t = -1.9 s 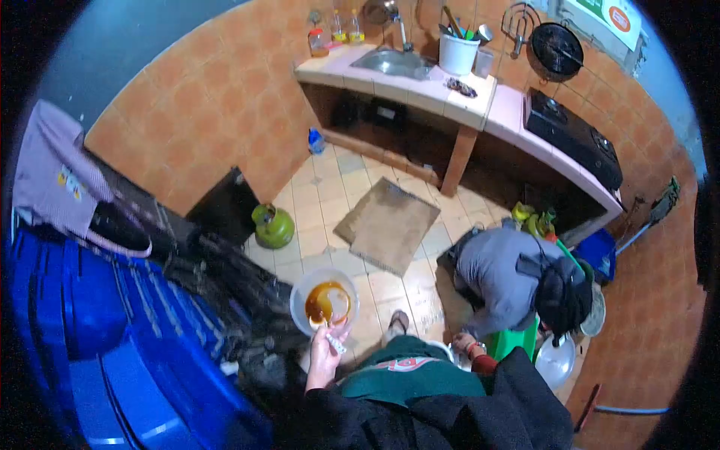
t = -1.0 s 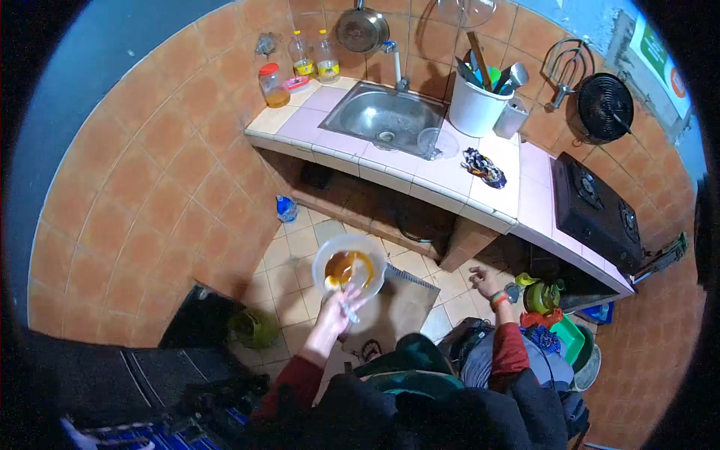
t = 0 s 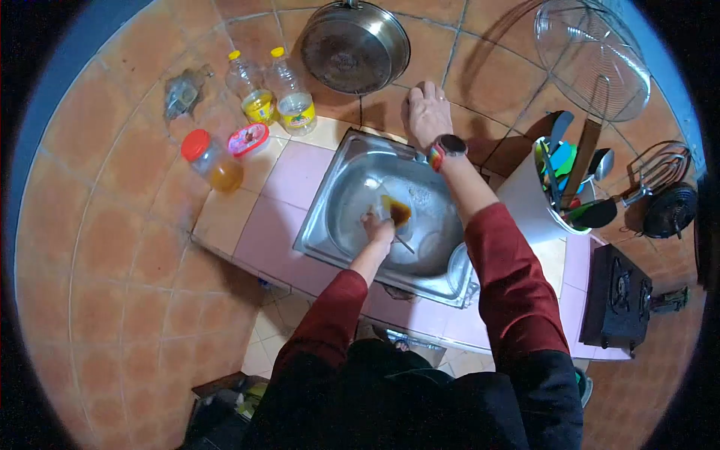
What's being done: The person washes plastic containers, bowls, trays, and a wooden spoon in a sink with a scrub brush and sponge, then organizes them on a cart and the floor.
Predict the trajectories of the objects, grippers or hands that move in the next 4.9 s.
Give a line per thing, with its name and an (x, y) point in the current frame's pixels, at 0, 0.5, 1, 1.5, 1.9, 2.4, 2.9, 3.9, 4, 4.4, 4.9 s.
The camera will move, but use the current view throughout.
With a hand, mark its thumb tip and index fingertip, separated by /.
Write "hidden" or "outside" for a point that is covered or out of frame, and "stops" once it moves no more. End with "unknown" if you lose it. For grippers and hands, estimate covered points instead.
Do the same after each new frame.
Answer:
clear round plastic container: (393, 210) (412, 191) (383, 217) (378, 221) (378, 221) (378, 221) (385, 220) (398, 218) (396, 206) (406, 188) (431, 196)
small pale spoon: (403, 243) (411, 209) (404, 221) (396, 233) (396, 233) hidden hidden (376, 236) (361, 230) (356, 211) (372, 209)
blue tap handle: (421, 120) (412, 105) stops
left hand: (389, 222)/(375, 208) (404, 199)/(399, 196) (374, 224)/(372, 223) (398, 172)/(413, 174) (374, 187)/(374, 176) (390, 237)/(393, 217) (391, 244)/(391, 219) (384, 229)/(390, 229) (372, 224)/(381, 218) (359, 196)/(366, 205) (389, 201)/(396, 205)
right hand: (406, 105)/(413, 96) (406, 107)/(409, 101) (403, 168)/(402, 170) (391, 176)/(390, 172) (376, 196)/(378, 195) (404, 184)/(398, 184) (415, 192)/(413, 183) (404, 235)/(402, 233) (402, 227)/(403, 222) (418, 195)/(434, 185) (449, 209)/(461, 197)

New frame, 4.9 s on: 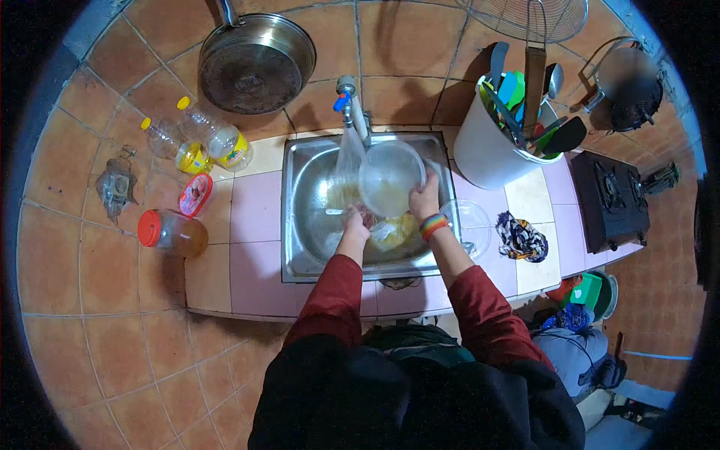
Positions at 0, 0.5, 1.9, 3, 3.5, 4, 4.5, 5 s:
clear round plastic container: (391, 178) (349, 196) (387, 208) (369, 193) (369, 198) (374, 192) (350, 202) (333, 193)
clear round plastic lid: (465, 229) (465, 229) (465, 229) (465, 229) (465, 229) (439, 227) (394, 221) (367, 214)
small pale spoon: (340, 211) (308, 215) hidden (321, 206) (325, 207) (328, 203) (317, 213) (307, 202)
left hand: (353, 197)/(361, 197) (330, 206)/(335, 208) (359, 192)/(369, 190) (349, 208)/(342, 206) (350, 212)/(349, 211) (356, 209)/(349, 207) (339, 218)/(328, 212) (323, 212)/(312, 206)
right hand: (414, 185)/(422, 168) (373, 212)/(381, 189) (401, 198)/(385, 190) (351, 98)/(344, 87) (384, 111)/(397, 113) (475, 218)/(480, 219) (401, 215)/(408, 209) (377, 217)/(392, 206)

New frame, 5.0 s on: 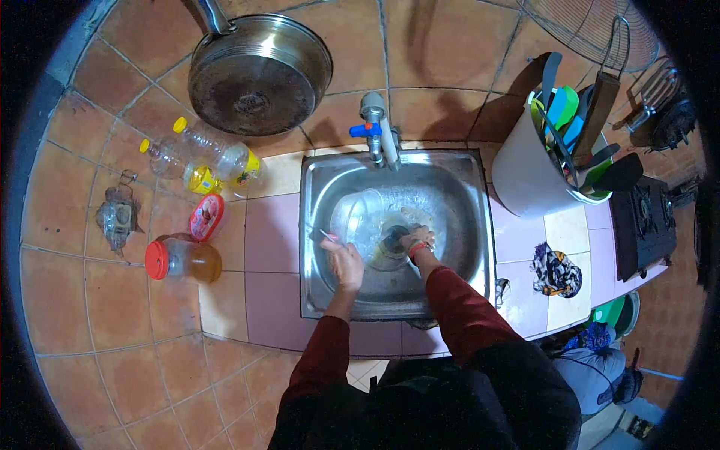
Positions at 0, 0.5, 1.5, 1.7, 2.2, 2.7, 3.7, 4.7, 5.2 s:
clear round plastic container: (358, 222) (373, 220) (354, 212) (368, 216) (520, 280) (575, 420) outside outside outside
clear round plastic lid: (394, 240) (434, 230) (426, 250) (485, 265) (573, 410) outside outside outside outside
small pale spoon: (327, 235) (346, 246) (319, 251) hidden hidden hidden outside outside hidden
left hand: (346, 246)/(333, 239) (351, 250)/(348, 245) (338, 253)/(323, 245) (357, 253)/(347, 242) (510, 309)/(511, 297) (568, 433)/(566, 428) outside outside outside
right hand: (404, 242)/(422, 230) (452, 236)/(453, 229) (456, 237)/(453, 233) (489, 281)/(487, 269) (547, 414)/(554, 410) outside outside unknown

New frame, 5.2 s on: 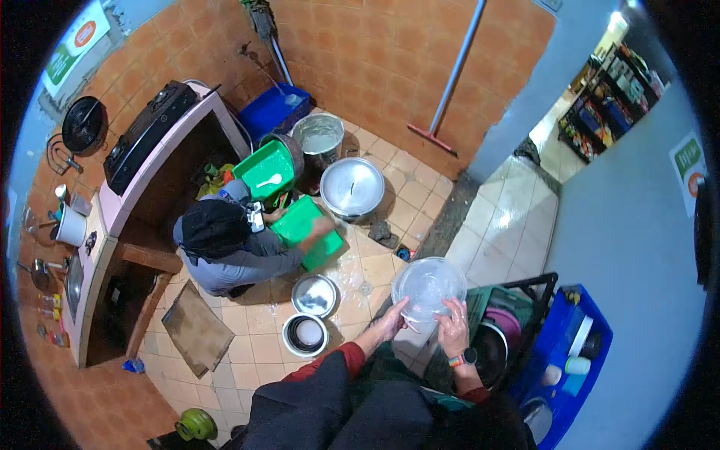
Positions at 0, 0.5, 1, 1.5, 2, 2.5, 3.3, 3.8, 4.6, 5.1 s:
clear round plastic container: (430, 295) (425, 244) (381, 268) (357, 295) (392, 285) (554, 282) (548, 401) (556, 380) stops
clear round plastic lid: (430, 289) (424, 240) (381, 264) (356, 291) (391, 280) (558, 279) (551, 401) (559, 379) stops
left hand: (407, 298)/(416, 305) (400, 249)/(413, 252) (372, 283)/(377, 277) (349, 313)/(352, 301) (369, 292)/(370, 290) (557, 262)/(547, 267) (568, 360)/(575, 360) (565, 370)/(576, 373) (468, 264)/(463, 264) (459, 280)/(455, 285)
right hand: (445, 323)/(439, 318) (458, 293)/(458, 289) (456, 305)/(457, 302) (443, 321)/(442, 318) (433, 269)/(426, 264) (573, 296)/(570, 284) (549, 412)/(548, 413) (564, 397)/(568, 403) (482, 299)/(477, 297) (464, 309)/(459, 309)

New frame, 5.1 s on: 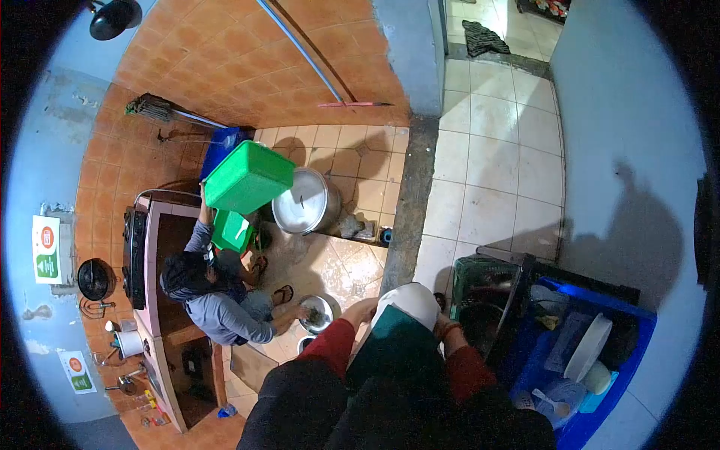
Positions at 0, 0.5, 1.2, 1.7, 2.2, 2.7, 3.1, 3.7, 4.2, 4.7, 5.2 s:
left hand: (391, 288)/(389, 294) (378, 310)/(372, 309) (391, 288)/(394, 287) (363, 301)/(366, 298) (402, 305)/(400, 301) (411, 333)/(409, 331) (405, 346)/(405, 346) (400, 355)/(396, 352) (356, 385)/(357, 379) (299, 393)/(305, 392) unknown
right hand: (419, 314)/(416, 314) (425, 324)/(429, 326) (459, 324)/(457, 328) (473, 394)/(472, 397) (442, 315)/(449, 317) (434, 344)/(441, 341) (435, 355)/(439, 352) (450, 359)/(453, 353) (451, 374)/(452, 368) (429, 369)/(431, 362) (516, 427)/(522, 421)

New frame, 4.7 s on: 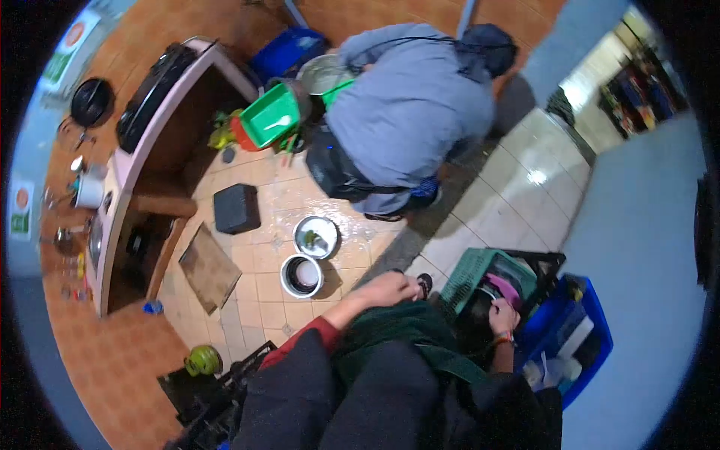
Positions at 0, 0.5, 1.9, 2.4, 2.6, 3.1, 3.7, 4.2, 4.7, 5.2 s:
clear round plastic container: (551, 373) (551, 373) (570, 390) (526, 305) (461, 273) (370, 235) (310, 275) (274, 313) (249, 250) (244, 164)
clear round plastic lid: (555, 373) (555, 373) (572, 391) (528, 305) (462, 271) (368, 234) (307, 275) (271, 314) (247, 248) (241, 162)
small pale spoon: (546, 369) (546, 369) (586, 368) (503, 267) (417, 247) (322, 246) (286, 309) (266, 346) (243, 283) (223, 191)
left hand: (416, 294)/(411, 296) outside (570, 368)/(570, 361) (501, 299)/(498, 297) (428, 276)/(430, 273) (345, 260)/(350, 252) (302, 302)/(303, 295) (277, 336)/(277, 328) (252, 269)/(255, 265) (235, 182)/(240, 180)
right hand: (493, 307)/(495, 302) (552, 362)/(555, 358) (566, 410)/(566, 400) (539, 316)/(548, 294) (483, 279)/(490, 249) (387, 226)/(380, 205) (328, 229)/(324, 217) (338, 225)/(338, 216) (327, 171)/(328, 167) (316, 133)/(317, 130)

